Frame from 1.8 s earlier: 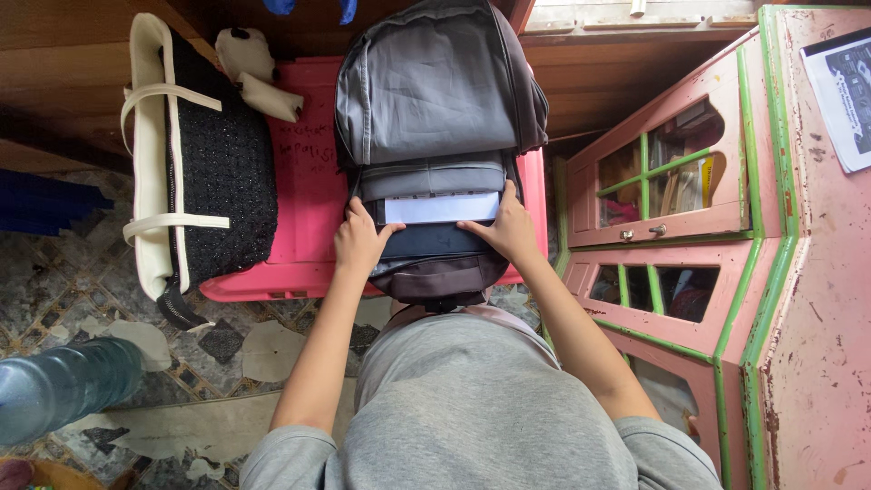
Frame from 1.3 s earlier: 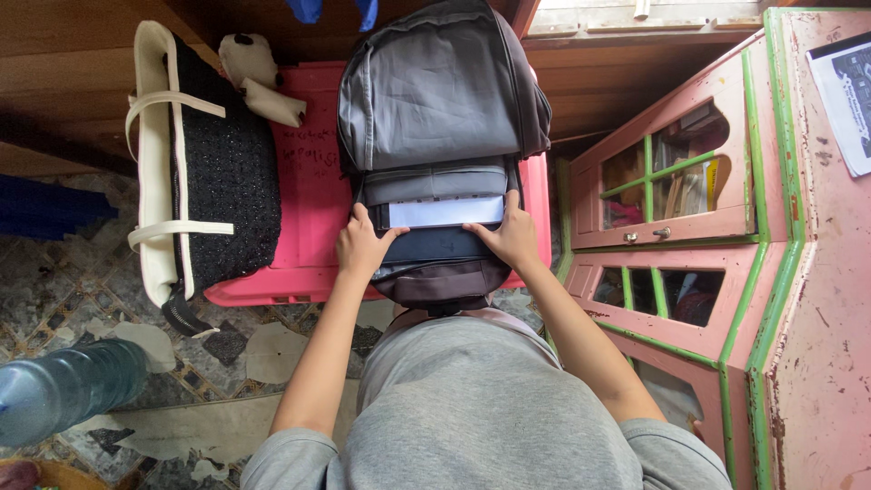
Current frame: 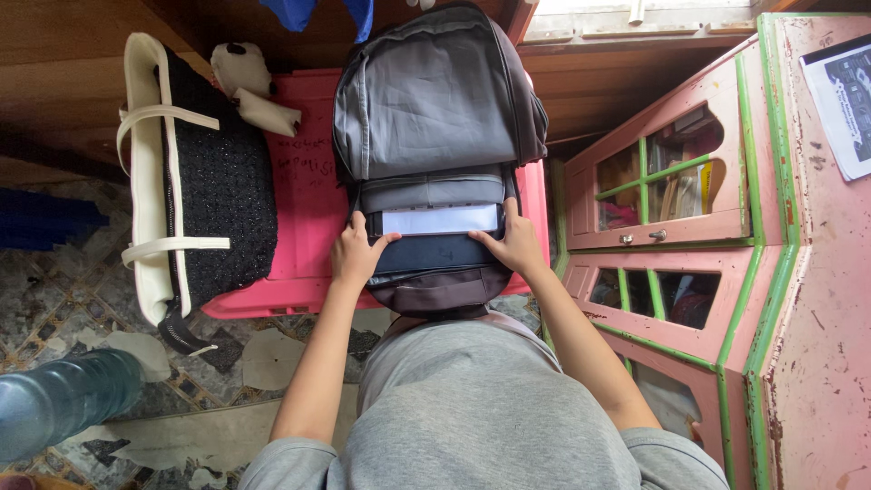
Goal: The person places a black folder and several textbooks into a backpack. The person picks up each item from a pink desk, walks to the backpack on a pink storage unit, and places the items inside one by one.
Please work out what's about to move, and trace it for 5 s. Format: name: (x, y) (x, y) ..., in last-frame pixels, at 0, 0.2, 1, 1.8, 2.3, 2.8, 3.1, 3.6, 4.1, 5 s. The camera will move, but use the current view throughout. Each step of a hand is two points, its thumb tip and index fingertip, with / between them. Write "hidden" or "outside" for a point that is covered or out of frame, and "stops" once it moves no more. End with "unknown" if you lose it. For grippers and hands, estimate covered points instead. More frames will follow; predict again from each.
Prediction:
white booklet with black spine: (437, 219) (436, 220) (437, 213) (435, 214) (433, 213) (434, 212) (432, 211) (429, 206) (426, 205) (440, 209)
left hand: (399, 235)/(358, 224) (399, 235)/(360, 225) (387, 228)/(362, 221) (391, 233)/(361, 217) (393, 228)/(356, 200) (393, 225)/(360, 206) (395, 229)/(360, 205) (431, 219)/(432, 205) (423, 217)/(429, 206) (398, 246)/(394, 220)
right hand: (470, 233)/(503, 212) (470, 232)/(503, 214) (483, 227)/(505, 202) (474, 235)/(509, 210) (459, 228)/(503, 201) (458, 225)/(499, 212) (459, 226)/(498, 187) (437, 188)/(436, 172) (435, 183)/(434, 175) (470, 235)/(473, 210)

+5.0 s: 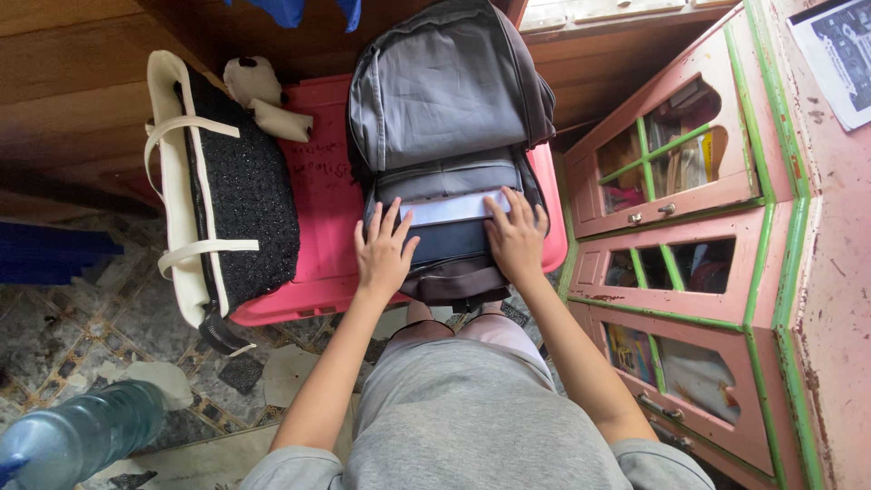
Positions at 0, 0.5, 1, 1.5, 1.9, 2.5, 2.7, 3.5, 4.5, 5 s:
Bahasa Indonesia textbook: (841, 57) (841, 57) (841, 57) (841, 57) (841, 57) (841, 57) (841, 57) (841, 57) outside outside
left hand: (416, 239)/(410, 212) (415, 258)/(402, 226) (451, 278)/(447, 253) (623, 275)/(603, 278) (751, 259)/(732, 258) (851, 231)/(841, 222) outside/(870, 208) outside outside outside
right hand: (486, 223)/(488, 197) (508, 234)/(512, 207) (553, 259)/(560, 233) (741, 275)/(751, 257) outside outside outside outside outside outside

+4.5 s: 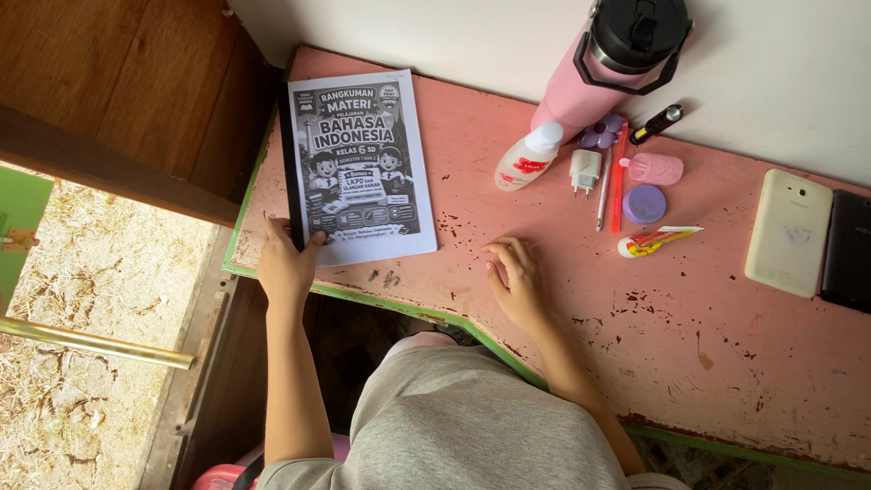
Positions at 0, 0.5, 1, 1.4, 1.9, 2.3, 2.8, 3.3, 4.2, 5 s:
Bahasa Indonesia textbook: (358, 169) (385, 182) (397, 207) (396, 200) (422, 214) (454, 242) (496, 266) (511, 269) (491, 295) (492, 297)
left hand: (321, 236)/(289, 227) (358, 258)/(354, 227) (357, 284)/(355, 248) (344, 245)/(346, 225) (398, 260)/(369, 222) (441, 279)/(423, 247) (532, 309)/(503, 281) (587, 351)/(581, 304) (505, 322)/(485, 282) (501, 321)/(485, 286)
right hand: (490, 264)/(486, 251) (494, 231)/(486, 217) (467, 245)/(465, 221) (486, 261)/(485, 235) (536, 287)/(534, 262) (553, 324)/(554, 291) (597, 331)/(591, 312) (615, 338)/(609, 315) (578, 333)/(617, 289) (604, 304)/(630, 264)

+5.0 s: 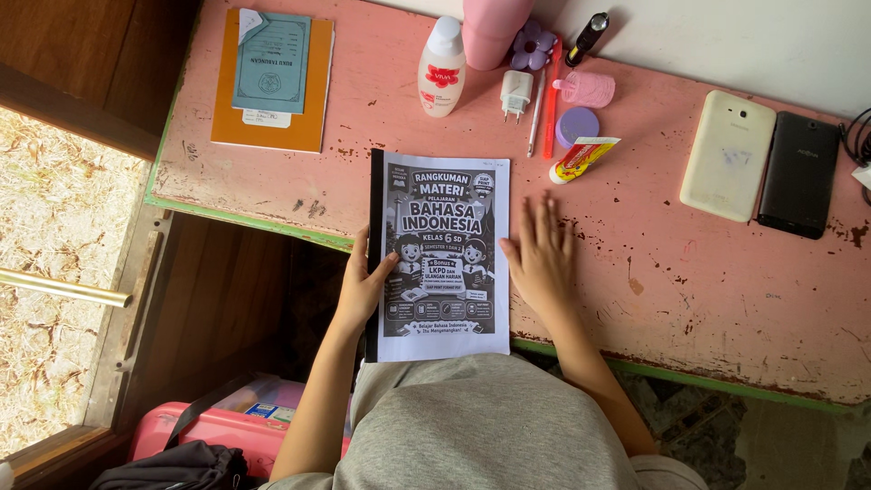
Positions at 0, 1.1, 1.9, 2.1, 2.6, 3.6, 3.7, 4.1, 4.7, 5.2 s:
Bahasa Indonesia textbook: (440, 255) (432, 258) (436, 299) (434, 316) (428, 356) outside outside outside outside outside
left hand: (395, 254)/(382, 223) (392, 263)/(374, 230) (393, 324)/(389, 313) (395, 346)/(395, 338) (402, 409)/(409, 399) outside outside outside outside outside
right hand: (501, 237)/(526, 196) (494, 268)/(509, 229) (503, 319)/(491, 294) (506, 331)/(493, 305) (499, 363)/(483, 335) outside outside outside outside outside

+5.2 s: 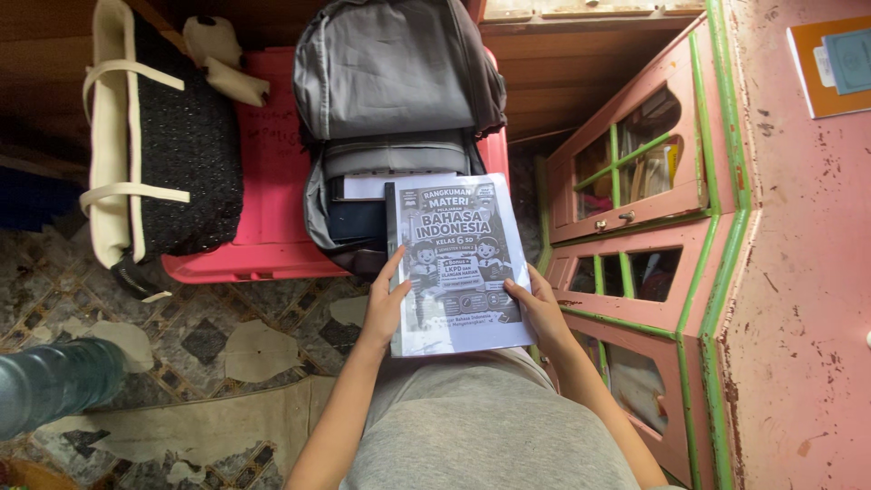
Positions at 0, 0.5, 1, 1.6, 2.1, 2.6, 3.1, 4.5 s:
Bahasa Indonesia textbook: (457, 261) (400, 266) (393, 264) (393, 262) (382, 261) (384, 257) (394, 256) (387, 235)
left hand: (410, 282)/(407, 246) (345, 287)/(343, 252) (340, 284)/(340, 248) (344, 284)/(346, 247) (335, 286)/(335, 250) (341, 281)/(339, 244) (345, 277)/(342, 241) (341, 250)/(337, 215)
right hand: (506, 282)/(500, 263) (445, 292)/(460, 255) (445, 287)/(455, 252) (469, 249)/(473, 235) (395, 178)/(396, 161) (391, 159)/(390, 156) (401, 165)/(395, 158) (451, 200)/(452, 194)

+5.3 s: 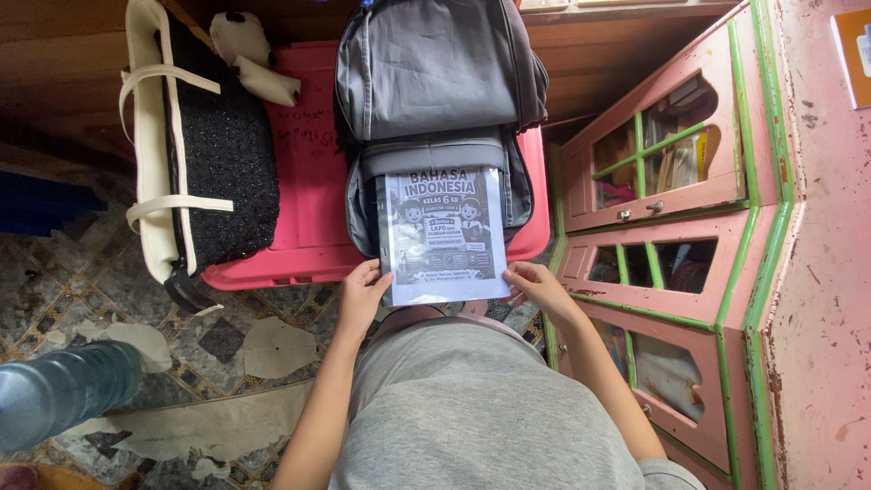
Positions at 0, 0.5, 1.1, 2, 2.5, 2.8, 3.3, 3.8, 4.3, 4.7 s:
Bahasa Indonesia textbook: (441, 222) (441, 203) (435, 196) (437, 198) (436, 192) (438, 191) (435, 189) stops
left hand: (390, 275)/(389, 261) (390, 248)/(388, 233) (384, 217)/(376, 206) (410, 242)/(366, 197) (406, 219)/(367, 202) (406, 215)/(370, 208) (405, 214)/(363, 191) (403, 208)/(362, 192) stops
right hand: (506, 271)/(500, 281) (504, 241)/(501, 251) (491, 208)/(489, 216) (473, 232)/(505, 187) (470, 208)/(503, 193) (468, 207)/(503, 190) (460, 209)/(503, 181) (460, 203)/(500, 196) (461, 202)/(499, 196) (459, 197)/(500, 185)

